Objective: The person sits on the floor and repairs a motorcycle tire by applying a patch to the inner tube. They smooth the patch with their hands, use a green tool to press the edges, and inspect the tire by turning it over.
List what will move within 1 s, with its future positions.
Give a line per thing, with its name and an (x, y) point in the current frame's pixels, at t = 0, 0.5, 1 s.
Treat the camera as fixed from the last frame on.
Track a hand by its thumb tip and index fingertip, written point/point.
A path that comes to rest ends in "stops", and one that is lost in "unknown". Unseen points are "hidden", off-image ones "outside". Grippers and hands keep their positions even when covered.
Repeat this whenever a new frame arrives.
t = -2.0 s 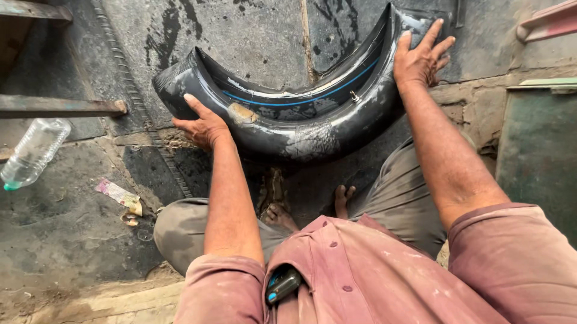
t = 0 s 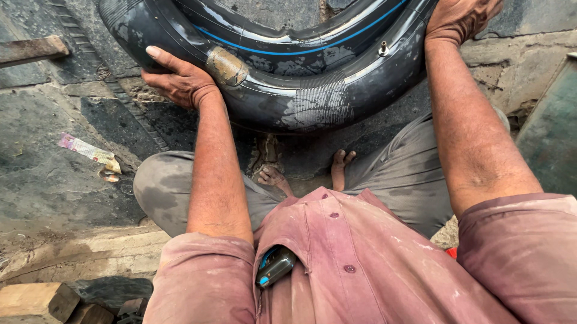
right hand: outside outside/(467, 1) outside/(475, 13)

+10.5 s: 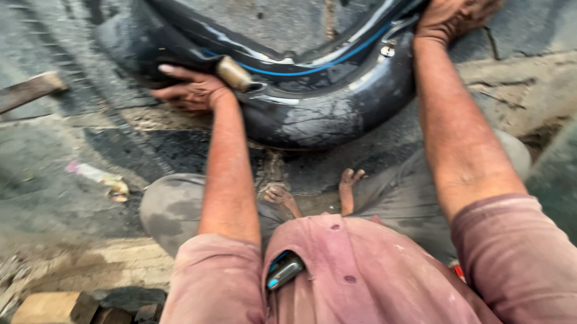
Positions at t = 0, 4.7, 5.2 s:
black rubber inner tube: (302, 99) (301, 84) (299, 78)
left hand: (165, 67)/(150, 93) (164, 54)/(140, 89) (159, 47)/(146, 76)

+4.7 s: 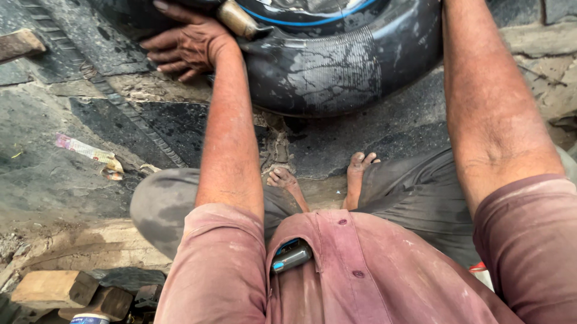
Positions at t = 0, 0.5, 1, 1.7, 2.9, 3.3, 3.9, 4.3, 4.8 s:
black rubber inner tube: (316, 50) (314, 43) (316, 45) (329, 94) (256, 221) (277, 90) (291, 96) (307, 98) (333, 76)
left hand: (166, 5)/(141, 46) outside/(147, 32) (278, 81)/(283, 85) (274, 96)/(278, 101) (148, 231)/(126, 201) (239, 145)/(233, 121) (271, 132)/(242, 113) (286, 146)/(268, 118) (304, 123)/(267, 90)

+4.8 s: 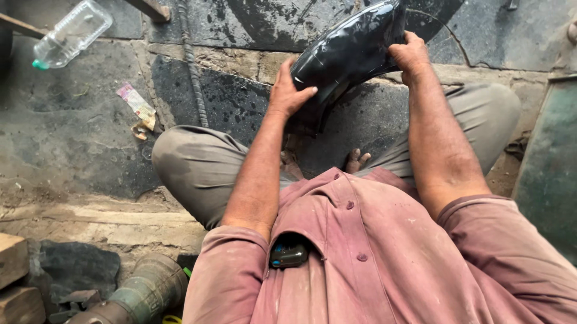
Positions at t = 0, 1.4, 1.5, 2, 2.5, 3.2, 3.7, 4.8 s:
black rubber inner tube: (343, 59) (347, 47) (347, 47) (348, 46) (346, 46) (347, 48) (347, 49) (345, 53)
left hand: (317, 86)/(292, 56) (320, 45)/(299, 46) (320, 45)/(299, 46) (322, 47)/(300, 47) (321, 48)/(298, 49) (322, 53)/(296, 45) stops
right hand: (390, 51)/(393, 37) outside outside outside outside (393, 1)/(410, 0) (393, 2)/(410, 2) (390, 7)/(408, 4)

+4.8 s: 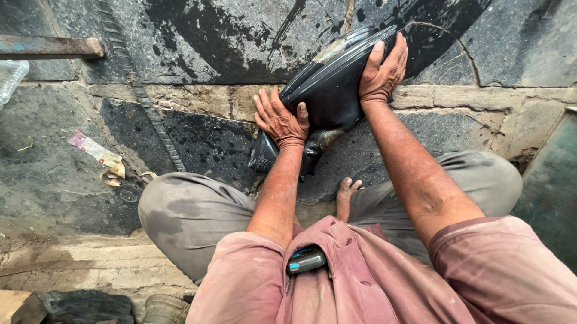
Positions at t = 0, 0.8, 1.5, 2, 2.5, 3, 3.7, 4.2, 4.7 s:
left hand: (302, 102)/(272, 88) (303, 103)/(273, 89) (304, 103)/(273, 89) (306, 99)/(271, 86) (308, 98)/(273, 86) (311, 100)/(277, 86) (312, 98)/(278, 86) (309, 92)/(276, 82) (309, 93)/(275, 84)

